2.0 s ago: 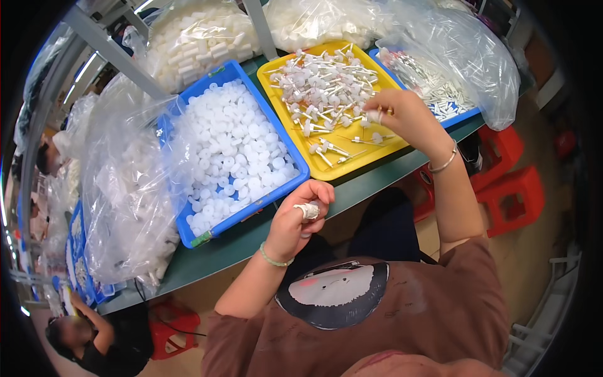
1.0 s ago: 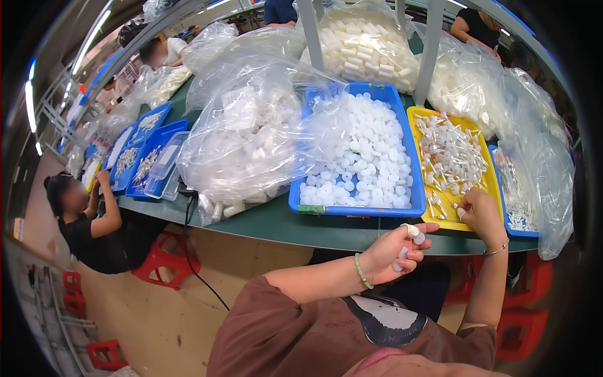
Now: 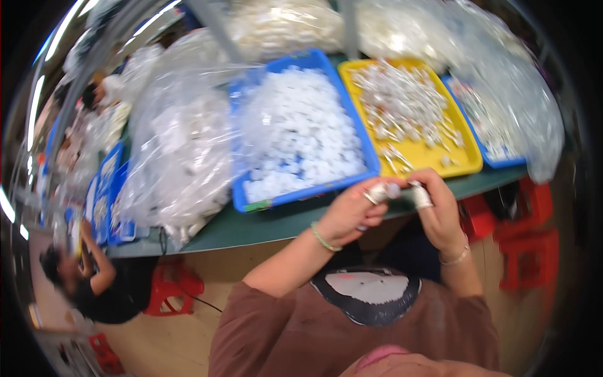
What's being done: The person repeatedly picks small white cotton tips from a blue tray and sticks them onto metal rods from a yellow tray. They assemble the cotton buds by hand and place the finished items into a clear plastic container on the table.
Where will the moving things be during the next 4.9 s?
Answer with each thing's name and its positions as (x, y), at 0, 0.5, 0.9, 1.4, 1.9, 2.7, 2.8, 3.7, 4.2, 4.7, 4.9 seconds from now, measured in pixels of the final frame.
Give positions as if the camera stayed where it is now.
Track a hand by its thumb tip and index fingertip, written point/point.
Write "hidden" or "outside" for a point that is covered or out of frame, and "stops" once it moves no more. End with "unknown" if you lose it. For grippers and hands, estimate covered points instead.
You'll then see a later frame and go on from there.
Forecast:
translucent white plastic disc: (393, 190) (393, 194) (390, 182) (390, 180) (392, 186) (409, 196) (409, 200) (387, 199) stops
thin white rod with metal needle: hidden (404, 197) (403, 194) (401, 191) (403, 193) hidden hidden (403, 209) stops
left hand: (386, 187)/(401, 188) (380, 188)/(392, 190) (376, 180)/(387, 178) (377, 179)/(387, 174) (389, 191)/(395, 176) (402, 205)/(407, 192) (403, 207)/(407, 194) (385, 205)/(388, 192) (386, 201)/(389, 192) (385, 201)/(387, 187) unknown
right hand: (421, 194)/(414, 181) (419, 220)/(414, 198) (413, 215)/(410, 188) (412, 213)/(411, 190) (408, 208)/(410, 187) (415, 202)/(414, 203) (414, 206)/(416, 204) (490, 152)/(488, 145) (491, 146)/(491, 143) (486, 150)/(483, 142) (490, 148)/(487, 139)

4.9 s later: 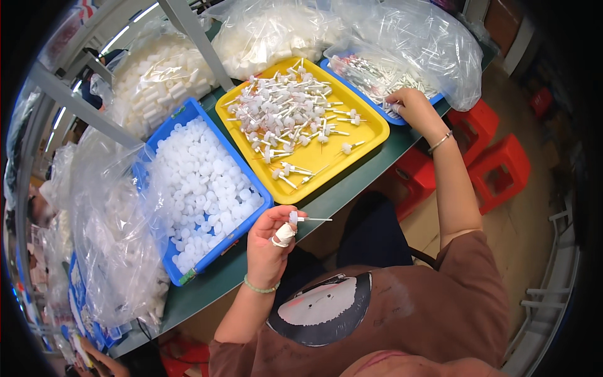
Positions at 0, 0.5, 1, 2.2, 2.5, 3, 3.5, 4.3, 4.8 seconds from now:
translucent white plastic disc: (293, 216) (294, 213) (286, 215) (288, 215) (294, 212) (298, 213) (305, 212) hidden hidden
right hand: (396, 105)/(390, 98) (344, 208)/(336, 200) (341, 210)/(333, 203) (337, 200)/(330, 194) (329, 212)/(322, 202) (318, 216)/(315, 201) (323, 221)/(322, 211) (324, 161)/(317, 158) (305, 156)/(304, 155)

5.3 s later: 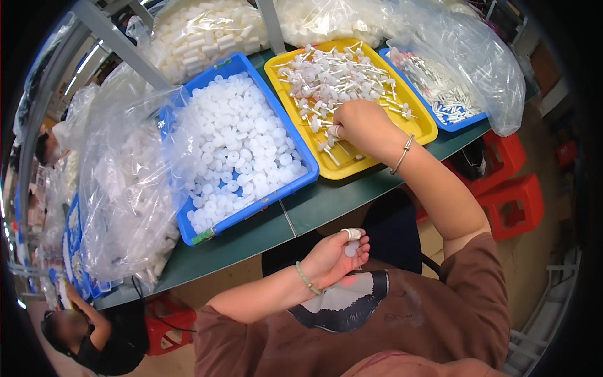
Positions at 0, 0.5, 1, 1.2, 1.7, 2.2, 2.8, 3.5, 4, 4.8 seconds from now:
translucent white plastic disc: (352, 247) (345, 228) (336, 204) (331, 193) stops
left hand: (357, 233)/(363, 233) (342, 217)/(359, 203) (328, 201)/(344, 185) (325, 197)/(336, 174) (325, 195)/(336, 180) stops
right hand: (344, 129)/(344, 127) (356, 142)/(351, 136) (347, 136)/(345, 130) (340, 134)/(338, 131) (363, 187)/(357, 173) (357, 198)/(361, 189) (361, 205)/(362, 196) stops

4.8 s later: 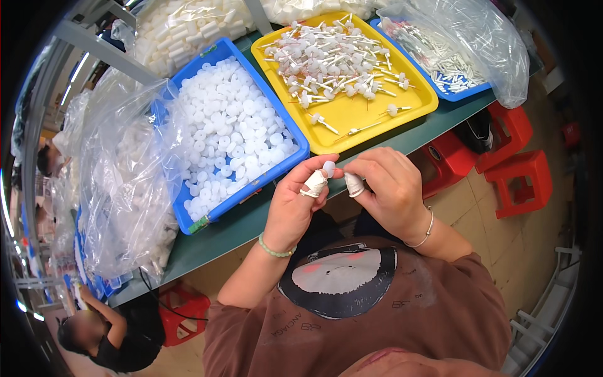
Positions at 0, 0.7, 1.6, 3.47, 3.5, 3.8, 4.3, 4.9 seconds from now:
left hand: (323, 174)/(332, 158) (325, 175)/(330, 159) (326, 182)/(332, 162) (322, 175)/(329, 161) (320, 175)/(327, 161) (319, 174)/(324, 159) (329, 178)/(332, 155) (321, 193)/(335, 161)
right hand: (357, 180)/(356, 169) (348, 187)/(349, 177) (347, 185)/(350, 170) (396, 149)/(390, 137) (381, 165)/(375, 155) (373, 174)/(368, 161) (358, 176)/(351, 160) (377, 62)/(372, 51)

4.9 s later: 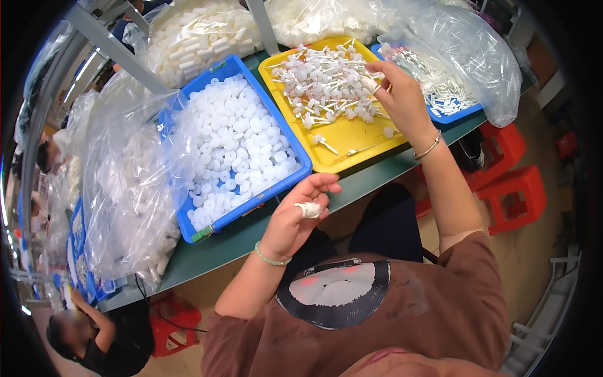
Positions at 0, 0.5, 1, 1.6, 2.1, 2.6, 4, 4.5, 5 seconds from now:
translucent white plastic disc: hidden (324, 195) (331, 195) (337, 188) (336, 185) (329, 189) (327, 188) (331, 189) (341, 188)
thin white rod with metal needle: (360, 150) hidden hidden hidden hidden hidden (337, 192) hidden hidden
left hand: (321, 209)/(335, 180) (324, 200)/(334, 181) (326, 200)/(338, 184) (331, 194)/(341, 175) (328, 188)/(339, 173) (320, 194)/(329, 175) (320, 197)/(323, 175) (327, 202)/(329, 176) (337, 198)/(342, 177)
right hand: (377, 88)/(372, 77) (360, 149)/(357, 142) (362, 138)/(360, 133) (371, 138)/(367, 134) (360, 156)/(352, 148) (349, 197)/(350, 189) (347, 201)/(351, 193) (343, 200)/(347, 193) (352, 195)/(354, 190)

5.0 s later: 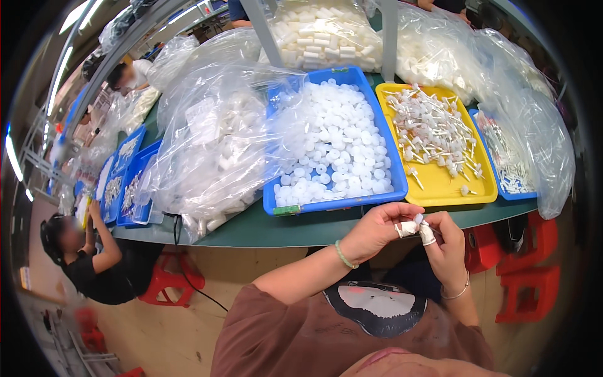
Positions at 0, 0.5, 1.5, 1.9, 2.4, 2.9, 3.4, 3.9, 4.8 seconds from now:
translucent white plastic disc: (418, 220) (419, 222) (403, 220) (406, 221) (407, 219) (405, 216) (411, 217) hidden hidden
left hand: (414, 226)/(421, 211) (416, 230)/(420, 216) (401, 225)/(406, 213) (402, 226)/(408, 213) (405, 223)/(409, 213) (404, 221)/(408, 210) (408, 227)/(414, 206) (412, 234)/(415, 202) (364, 216)/(351, 174)
right hand: (424, 229)/(427, 225) (421, 228)/(424, 226) (501, 182)/(498, 175) (503, 183)/(505, 180) (462, 226)/(463, 218) (441, 238)/(441, 226) (430, 236)/(431, 221) (464, 184)/(467, 177) (520, 160)/(523, 158)

